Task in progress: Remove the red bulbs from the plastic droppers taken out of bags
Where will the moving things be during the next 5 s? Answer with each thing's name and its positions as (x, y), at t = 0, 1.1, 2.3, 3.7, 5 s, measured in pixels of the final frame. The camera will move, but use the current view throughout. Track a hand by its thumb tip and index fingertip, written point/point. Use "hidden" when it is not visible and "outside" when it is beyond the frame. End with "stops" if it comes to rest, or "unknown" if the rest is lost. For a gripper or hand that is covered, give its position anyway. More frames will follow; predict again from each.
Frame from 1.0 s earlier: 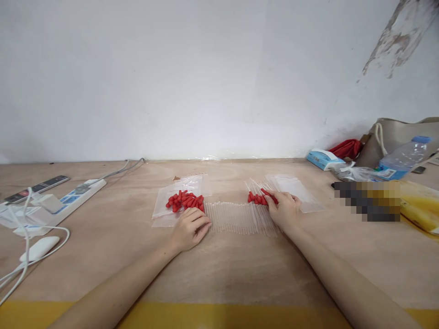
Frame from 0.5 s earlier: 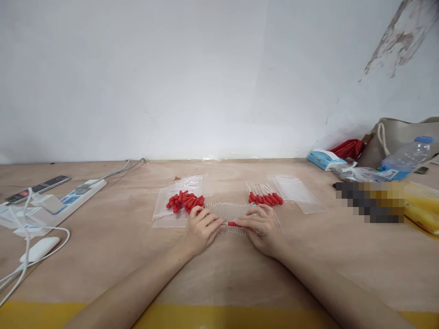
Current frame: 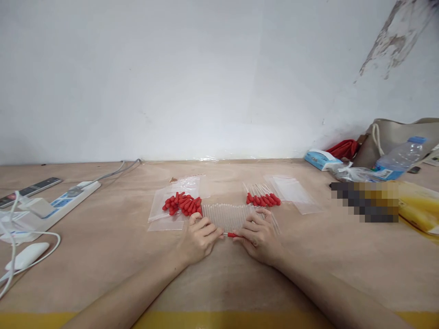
red rubber bulb: (233, 235) (283, 211) (275, 213) stops
clear dropper tube: (222, 234) (205, 210) hidden hidden hidden
red rubber bulb: hidden hidden (273, 196) (234, 239) (279, 209)
clear dropper tube: hidden hidden (262, 188) (223, 238) (207, 216)
left hand: (221, 233)/(222, 232) (203, 217)/(209, 216) (210, 234)/(214, 221) (220, 237)/(222, 235) (211, 224)/(211, 216)
right hand: (236, 235)/(235, 235) (285, 214)/(288, 212) (277, 196)/(274, 195) (235, 238)/(236, 239) (281, 212)/(285, 214)

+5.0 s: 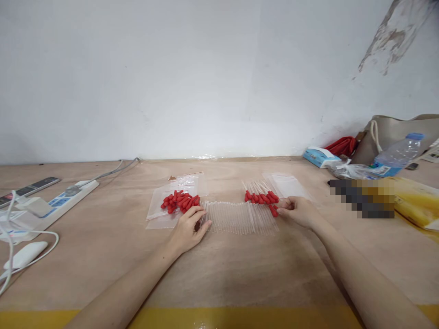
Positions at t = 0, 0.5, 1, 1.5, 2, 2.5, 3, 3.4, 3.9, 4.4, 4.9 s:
red rubber bulb: hidden hidden (276, 195) (246, 208) (233, 226) (232, 234) (234, 235) (269, 197) (275, 212) hidden hidden
clear dropper tube: hidden hidden (267, 186) (229, 198) (220, 225) (221, 234) (222, 234) (202, 205) (206, 215) hidden hidden
left hand: (209, 223)/(209, 214) (203, 219)/(207, 214) (203, 221)/(207, 216) (206, 219)/(209, 203) (217, 225)/(220, 223) (217, 231)/(220, 232) (215, 234)/(218, 232) (193, 215)/(200, 203) (204, 218)/(207, 214) (203, 219)/(206, 214) (199, 216)/(203, 212)
right hand: (279, 210)/(283, 212) (279, 200)/(282, 204) (276, 194)/(276, 196) (252, 213)/(250, 209) (236, 229)/(234, 222) (236, 234)/(237, 235) (240, 234)/(238, 237) (269, 201)/(264, 197) (274, 208)/(281, 209) (278, 198)/(282, 202) (278, 194)/(278, 198)

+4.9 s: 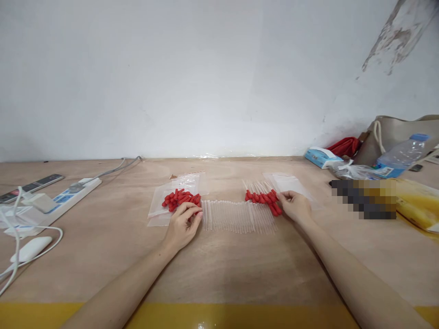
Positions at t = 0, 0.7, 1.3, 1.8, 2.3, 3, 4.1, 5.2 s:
red rubber bulb: (276, 195) (230, 222) (231, 231) (239, 231) (278, 192) (280, 208) hidden hidden
clear dropper tube: (267, 186) (219, 222) (221, 230) (214, 228) (205, 203) (209, 212) hidden hidden
red rubber bulb: hidden hidden hidden hidden hidden hidden (278, 188) (231, 231)
clear dropper tube: hidden hidden hidden hidden hidden hidden (269, 177) (221, 230)
left hand: (200, 214)/(204, 211) (215, 222)/(219, 219) (215, 228)/(217, 228) (205, 227)/(210, 228) (201, 210)/(208, 203) (218, 229)/(222, 222) (212, 223)/(218, 208) (214, 227)/(219, 227)
right hand: (279, 194)/(279, 198) (238, 225)/(237, 224) (238, 230)/(237, 233) (246, 232)/(244, 235) (278, 195)/(276, 191) (280, 205)/(282, 209) (281, 192)/(282, 193) (239, 230)/(238, 232)

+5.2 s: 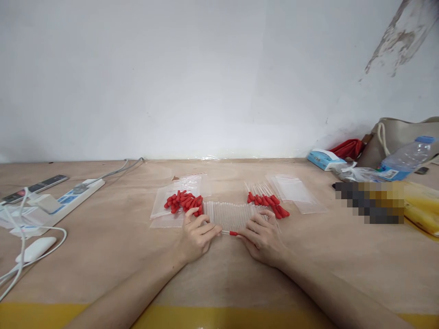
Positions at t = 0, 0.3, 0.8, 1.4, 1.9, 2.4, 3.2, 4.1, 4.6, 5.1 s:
red rubber bulb: (234, 233) (235, 235) (269, 200) (284, 203) (286, 208) hidden hidden hidden hidden hidden
clear dropper tube: (224, 232) (225, 233) (214, 206) (215, 216) hidden hidden hidden hidden hidden hidden
red rubber bulb: hidden hidden hidden hidden hidden (277, 198) (234, 227) (237, 234) (258, 200) (283, 201)
clear dropper tube: hidden hidden hidden hidden hidden (268, 188) (222, 226) (225, 232) (211, 204) (214, 209)
left hand: (216, 229)/(221, 229) (217, 231)/(222, 231) (203, 217)/(214, 206) (218, 227)/(223, 219) (221, 232)/(225, 219) (217, 234)/(222, 221) (220, 227)/(224, 224) (221, 232)/(224, 230) (201, 216)/(209, 204) (212, 218)/(217, 216)
right hand: (242, 233)/(240, 234) (242, 236)/(241, 238) (269, 203)/(264, 197) (287, 203)/(292, 207) (284, 202)/(290, 208) (278, 198)/(278, 200) (236, 232)/(234, 226) (240, 235)/(239, 236) (262, 206)/(258, 204) (281, 199)/(283, 200)

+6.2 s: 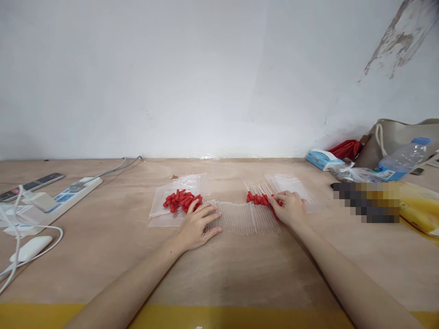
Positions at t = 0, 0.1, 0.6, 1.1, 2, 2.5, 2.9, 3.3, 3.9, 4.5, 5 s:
red rubber bulb: (276, 199) (276, 196) (236, 219) (234, 228) (263, 200) (283, 200) hidden hidden hidden hidden hidden
clear dropper tube: (265, 189) (265, 187) (220, 215) (224, 228) (206, 204) (218, 209) hidden hidden hidden hidden hidden
red rubber bulb: hidden hidden hidden hidden hidden hidden hidden (276, 198) (275, 191) (239, 219) (238, 228)
clear dropper tube: hidden hidden hidden hidden hidden hidden hidden (268, 187) (268, 179) (226, 219) (228, 226)
left hand: (220, 229)/(223, 216) (220, 228)/(223, 214) (214, 219)/(223, 210) (219, 226)/(223, 226) (196, 217)/(205, 205) (219, 217)/(223, 217) (226, 230)/(228, 213) (222, 232)/(229, 209) (217, 219)/(222, 202) (225, 218)/(228, 218) (225, 224)/(226, 225)
right hand: (270, 197)/(271, 202) (273, 194)/(274, 201) (242, 221)/(239, 219) (237, 229)/(235, 228) (267, 205)/(261, 200) (284, 200)/(286, 201) (281, 199)/(283, 204) (275, 196)/(277, 200) (277, 192)/(277, 195) (241, 222)/(239, 216) (242, 228)/(240, 230)

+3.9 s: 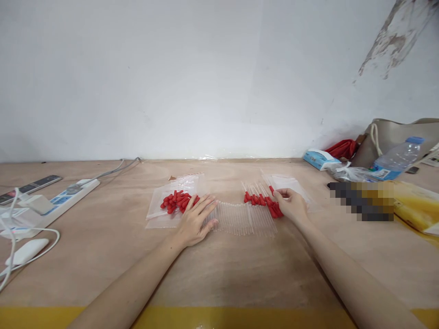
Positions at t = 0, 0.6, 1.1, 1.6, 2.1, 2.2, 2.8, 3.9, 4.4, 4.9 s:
red rubber bulb: (272, 191) (236, 220) (235, 228) (272, 192) (278, 201) (278, 202) hidden hidden hidden hidden
clear dropper tube: (265, 179) (223, 219) (225, 227) (214, 200) (218, 211) (219, 213) hidden hidden hidden hidden
red rubber bulb: hidden hidden hidden hidden hidden hidden (269, 202) (235, 222) (234, 227) (256, 212)
clear dropper tube: hidden hidden hidden hidden hidden hidden (260, 190) (223, 221) (225, 227) (210, 215)
left hand: (214, 220)/(219, 202) (222, 219)/(225, 218) (222, 225)/(223, 226) (206, 211)/(217, 198) (220, 219)/(224, 217) (222, 220)/(224, 218) (224, 235)/(228, 213) (221, 221)/(223, 220) (222, 225)/(223, 226) (207, 217)/(211, 215)
right hand: (274, 192)/(274, 195) (238, 223)/(236, 216) (239, 229)/(237, 230) (273, 196)/(270, 190) (277, 197)/(281, 198) (276, 197)/(281, 199) (261, 201)/(268, 202) (236, 226)/(235, 219) (238, 226)/(239, 228) (255, 214)/(252, 214)

